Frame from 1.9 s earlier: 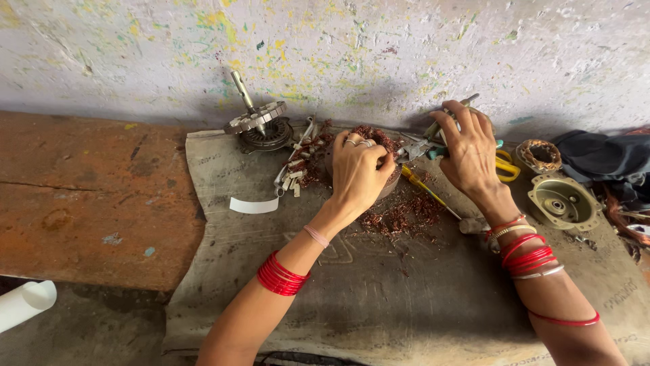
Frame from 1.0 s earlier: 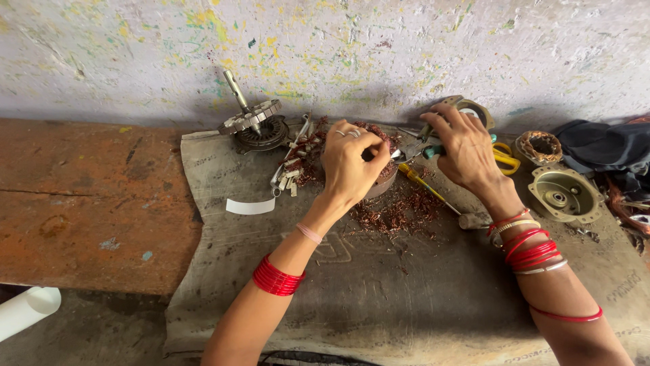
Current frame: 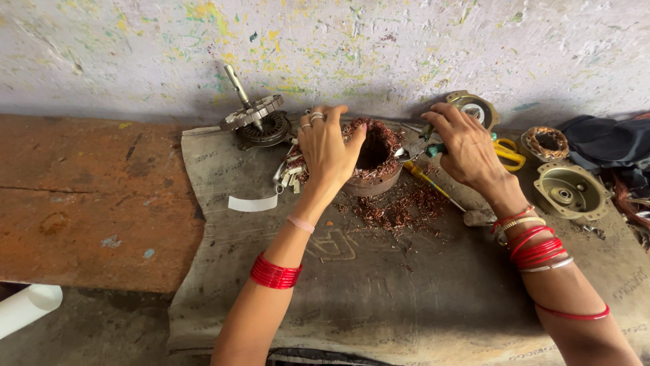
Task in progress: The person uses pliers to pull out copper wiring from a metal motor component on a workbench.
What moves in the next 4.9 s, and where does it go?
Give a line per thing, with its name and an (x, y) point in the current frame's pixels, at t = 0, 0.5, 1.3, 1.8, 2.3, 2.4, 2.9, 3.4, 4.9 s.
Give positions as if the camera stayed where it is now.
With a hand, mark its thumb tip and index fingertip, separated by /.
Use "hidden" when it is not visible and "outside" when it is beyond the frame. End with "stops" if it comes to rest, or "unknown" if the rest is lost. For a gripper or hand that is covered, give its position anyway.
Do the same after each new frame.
green-handled cutting pliers: (427, 144) (426, 145) (429, 141) (426, 141) (422, 144) (420, 144) (423, 150) (427, 147) (437, 159)
left hand: (362, 125)/(342, 109) (368, 132)/(351, 119) (360, 139)/(351, 119) (350, 113)/(350, 133) (356, 119)/(353, 123) (357, 119)/(353, 123) (356, 120)/(351, 124) (346, 120)/(345, 121) (367, 131)/(355, 125)
right hand: (453, 150)/(429, 114) (451, 151)/(430, 114) (451, 148)/(434, 108) (446, 151)/(433, 105) (444, 154)/(422, 106) (443, 154)/(420, 110) (439, 150)/(431, 134) (443, 146)/(437, 138) (442, 170)/(439, 163)

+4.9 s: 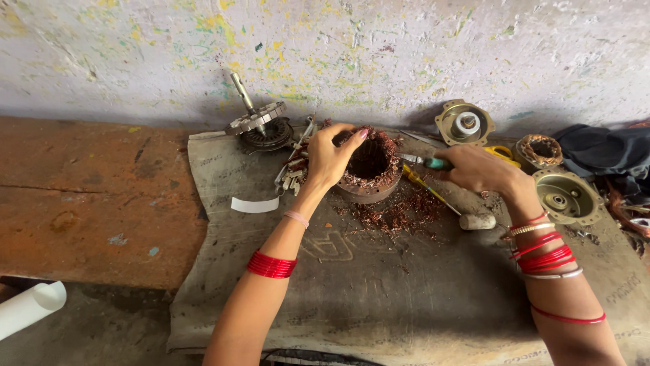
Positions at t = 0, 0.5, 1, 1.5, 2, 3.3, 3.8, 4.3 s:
green-handled cutting pliers: (434, 163) (427, 162) (421, 168) (427, 172) (425, 181) (463, 191) (464, 169) (430, 176)
left hand: (365, 135)/(354, 130) (361, 133)/(356, 136) (351, 126)/(350, 133) (357, 124)/(355, 133) (352, 126)/(354, 134) (359, 129)/(358, 132) stops
right hand: (438, 173)/(436, 167) (451, 178)/(429, 145) (443, 177)/(441, 167) (440, 193)/(422, 179) (439, 203)/(427, 196) (467, 204)/(424, 191) (473, 192)/(469, 151) (446, 195)/(441, 156)

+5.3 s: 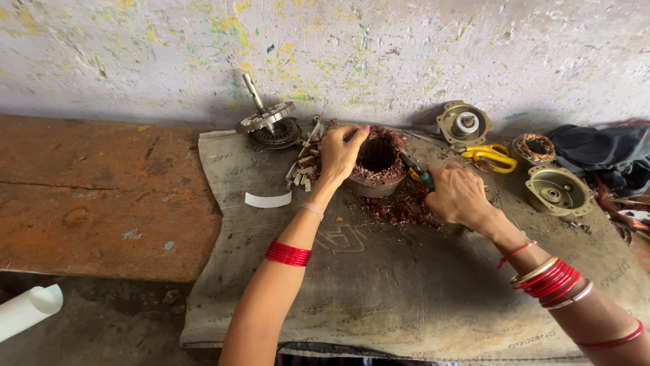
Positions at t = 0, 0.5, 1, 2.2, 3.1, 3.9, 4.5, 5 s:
green-handled cutting pliers: (425, 178) (429, 181) (440, 200) (436, 204) (443, 200) (425, 199) (406, 193) (410, 195)
left hand: (367, 129)/(363, 133) (371, 140)/(364, 131) (364, 142)/(355, 127) (415, 171)/(406, 176) (424, 167)/(427, 163) (422, 160)/(423, 119) (414, 153)/(417, 115) (407, 147)/(413, 108)
right hand: (438, 190)/(442, 187) (436, 199)/(420, 194) (461, 217)/(442, 206) (450, 226)/(402, 203) (458, 225)/(411, 198) (442, 239)/(392, 200) (425, 226)/(376, 188) (401, 222)/(387, 211)

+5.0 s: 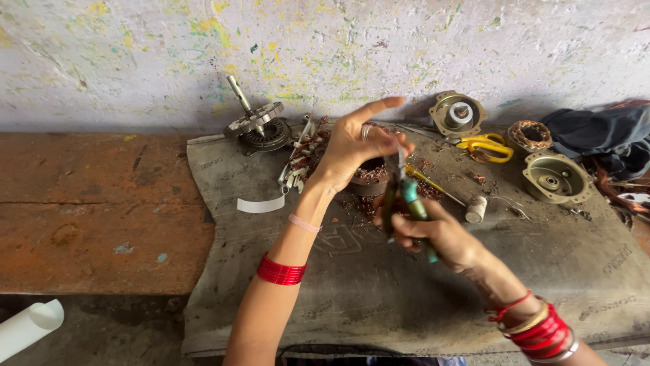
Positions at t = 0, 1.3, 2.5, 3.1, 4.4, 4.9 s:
green-handled cutting pliers: (403, 192) (424, 178) (417, 193) (415, 193) (439, 183) (430, 163)
left hand: (398, 144)/(401, 102) (362, 120)/(354, 129) (345, 147)/(349, 124) (346, 146)/(343, 135) (347, 146)/(348, 136) (348, 146)/(350, 134)
right hand: (395, 221)/(381, 209) (420, 194)/(444, 151) (433, 231)/(417, 215) (440, 214)/(413, 206) (456, 213)/(449, 167) (470, 171)/(439, 126)

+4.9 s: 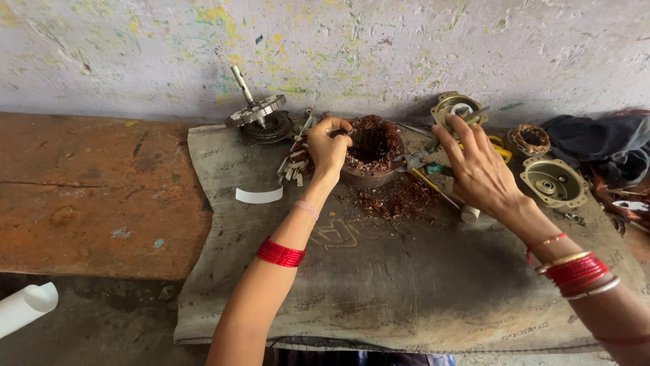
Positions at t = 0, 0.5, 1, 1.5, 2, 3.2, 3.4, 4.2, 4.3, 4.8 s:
green-handled cutting pliers: (429, 160) (416, 149) (414, 154) (418, 158) (419, 176) (428, 151) (424, 149) (409, 142) (406, 140) (406, 151)
right hand: (468, 168)/(438, 123) (447, 140)/(410, 111) (444, 149)/(416, 117) (444, 157)/(434, 145) (435, 213)/(416, 199) (472, 144)/(437, 111) (461, 137)/(430, 110) (444, 115)/(397, 107) (439, 115)/(394, 106) (432, 139)/(407, 107)

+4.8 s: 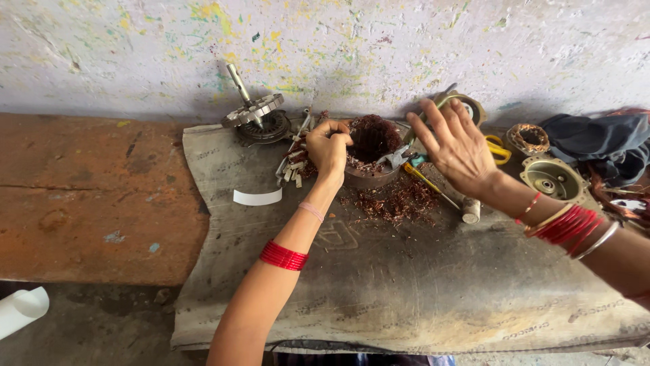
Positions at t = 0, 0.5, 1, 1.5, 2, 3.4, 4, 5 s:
green-handled cutting pliers: (409, 154) (416, 162) (418, 178) (419, 187) (458, 99) (424, 139) stops
left hand: (349, 142)/(350, 135) (349, 142)/(350, 136) (347, 142)/(349, 136) (346, 139)/(349, 132) (348, 146)/(351, 134) (350, 142)/(354, 132) (367, 125)/(370, 124) (400, 148)/(381, 160)
right hand: (435, 141)/(410, 109) (439, 156)/(434, 145) (444, 191)/(438, 182) (438, 225)/(418, 212) (437, 119)/(440, 120) (414, 147)/(422, 124) (413, 146)/(422, 125) (418, 150)/(419, 120)

